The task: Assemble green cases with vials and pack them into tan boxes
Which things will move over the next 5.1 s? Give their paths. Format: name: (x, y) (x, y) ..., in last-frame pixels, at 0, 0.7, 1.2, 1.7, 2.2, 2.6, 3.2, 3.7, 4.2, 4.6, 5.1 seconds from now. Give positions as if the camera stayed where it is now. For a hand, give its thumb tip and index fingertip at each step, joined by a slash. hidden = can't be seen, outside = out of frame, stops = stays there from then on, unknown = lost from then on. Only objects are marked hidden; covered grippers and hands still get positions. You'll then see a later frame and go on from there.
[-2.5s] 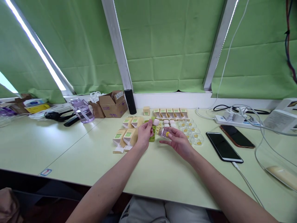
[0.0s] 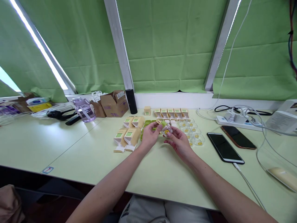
green lid with white vial: (163, 125) (165, 127) (167, 129) (168, 128) (169, 127) (172, 127) (169, 127) (168, 128) (167, 131) (163, 128) (164, 137)
clear plastic case with yellow spot: (167, 131) (167, 131) (167, 133) (168, 132) (169, 130) (172, 130) (170, 130) (170, 130) (170, 131) (167, 129) (165, 142)
left hand: (164, 125)/(162, 125) (166, 128)/(164, 126) (167, 129)/(165, 125) (169, 135)/(166, 125) (169, 135)/(164, 124) (166, 133)/(164, 126) (166, 131)/(163, 124) (171, 137)/(167, 122) (169, 137)/(167, 126) (165, 136)/(165, 124) (167, 147)/(168, 137)
right hand: (167, 133)/(169, 128) (166, 134)/(168, 128) (166, 134)/(169, 125) (169, 130)/(171, 124) (173, 127)/(172, 123) (176, 127)/(174, 124) (175, 127)/(175, 123) (169, 132)/(176, 121) (167, 136)/(175, 121) (176, 131)/(182, 120) (179, 128)/(184, 121)

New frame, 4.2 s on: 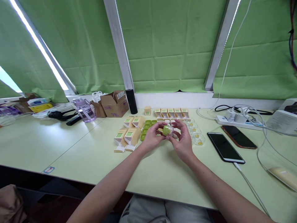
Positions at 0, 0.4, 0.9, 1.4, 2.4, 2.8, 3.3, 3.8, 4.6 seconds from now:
green lid with white vial: (167, 131) (163, 128) (165, 137) (167, 141) stops
clear plastic case with yellow spot: (170, 131) (167, 129) (166, 141) (167, 145) stops
small tan box with green label: (158, 113) (158, 113) (158, 113) (158, 113) (158, 113) (158, 112) (157, 111) (157, 102) (180, 110)
left hand: (169, 137)/(167, 125) (165, 135)/(165, 124) (167, 147)/(168, 137) (168, 149)/(168, 140) (162, 123)/(160, 125) (159, 121)/(159, 121) (157, 117)/(158, 114) (156, 117)/(157, 111) (164, 138)/(171, 133)
right hand: (167, 135)/(175, 121) (176, 131)/(182, 120) (180, 128)/(184, 121) (179, 128)/(183, 121) (180, 127)/(182, 122) (179, 127)/(179, 123) (179, 127)/(178, 124) (179, 126)/(179, 123) (179, 119)/(178, 118)

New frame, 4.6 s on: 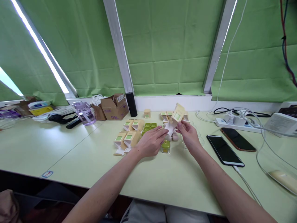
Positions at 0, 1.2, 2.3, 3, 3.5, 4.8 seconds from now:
small tan box with green label: (178, 114) (167, 126) (161, 123) (162, 126) (165, 127) (166, 127)
left hand: (163, 141)/(170, 136) (156, 130)/(162, 126) (157, 128)/(154, 118) (158, 124)/(153, 122) (159, 129)/(156, 121) (164, 133)/(163, 125)
right hand: (178, 122)/(177, 121) (176, 133)/(176, 119) (175, 133)/(176, 122) (173, 135)/(168, 126) (173, 133)/(168, 126) (169, 135)/(169, 125)

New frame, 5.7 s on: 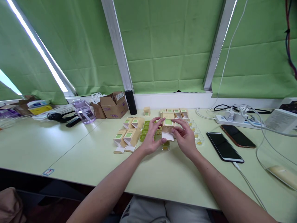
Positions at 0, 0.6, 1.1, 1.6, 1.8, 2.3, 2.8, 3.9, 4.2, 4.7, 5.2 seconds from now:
small tan box with green label: (168, 123) (167, 124) (164, 123) (164, 123) (164, 123) (164, 123) (165, 123) (164, 121) (164, 119) (158, 119) (155, 125)
left hand: (167, 140)/(166, 120) (167, 137)/(164, 120) (163, 133)/(161, 121) (163, 132)/(160, 122) (162, 131)/(159, 122) (164, 134)/(160, 122) (165, 132)/(160, 122) (164, 130)/(162, 120) (162, 129)/(159, 117) (162, 127)/(153, 116) (159, 128)/(153, 119)
right hand: (172, 128)/(172, 121) (171, 130)/(170, 122) (170, 132)/(168, 123) (169, 134)/(168, 124) (167, 135)/(167, 124) (168, 134)/(168, 124) (169, 132)/(168, 124) unknown

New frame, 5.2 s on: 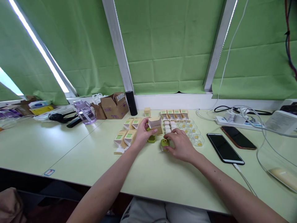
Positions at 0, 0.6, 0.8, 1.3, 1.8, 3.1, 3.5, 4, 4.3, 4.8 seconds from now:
green lid with white vial: (165, 142) (173, 141) (174, 141) (174, 141) (174, 142) (170, 130) (167, 134) (165, 139) stops
clear plastic case with yellow spot: (165, 148) (173, 147) (174, 147) (174, 147) (174, 147) (168, 134) (166, 138) hidden hidden hidden
small tan box with green label: (155, 126) (162, 140) (163, 142) (163, 142) (163, 143) (165, 145) stops
left hand: (159, 130)/(153, 120) (162, 143)/(159, 130) (162, 148)/(160, 133) (160, 140)/(162, 140) (159, 135)/(161, 129) (158, 141)/(162, 126) stops
right hand: (166, 146)/(165, 140) (175, 146)/(175, 143) (176, 146)/(175, 143) (176, 147)/(175, 142) (176, 147)/(175, 141) (172, 134)/(169, 127) (170, 138)/(167, 133) (168, 142)/(166, 140) (168, 138)/(166, 141) (167, 138)/(165, 141)

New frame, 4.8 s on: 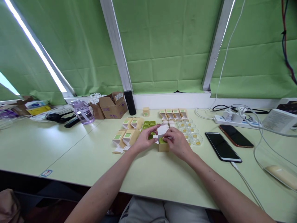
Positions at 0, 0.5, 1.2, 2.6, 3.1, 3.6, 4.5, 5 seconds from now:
left hand: (157, 140)/(161, 125) (158, 139)/(160, 125) (153, 139)/(161, 127) (161, 138)/(158, 129) (161, 139)/(157, 129) (161, 138)/(159, 131) (161, 138)/(159, 137) (158, 137)/(159, 136)
right hand: (165, 137)/(163, 141) (170, 135)/(166, 137) (175, 135)/(173, 132) (168, 136)/(169, 133) (166, 138)/(169, 133) (165, 138)/(169, 132) (169, 140)/(168, 137) (169, 141)/(168, 140)

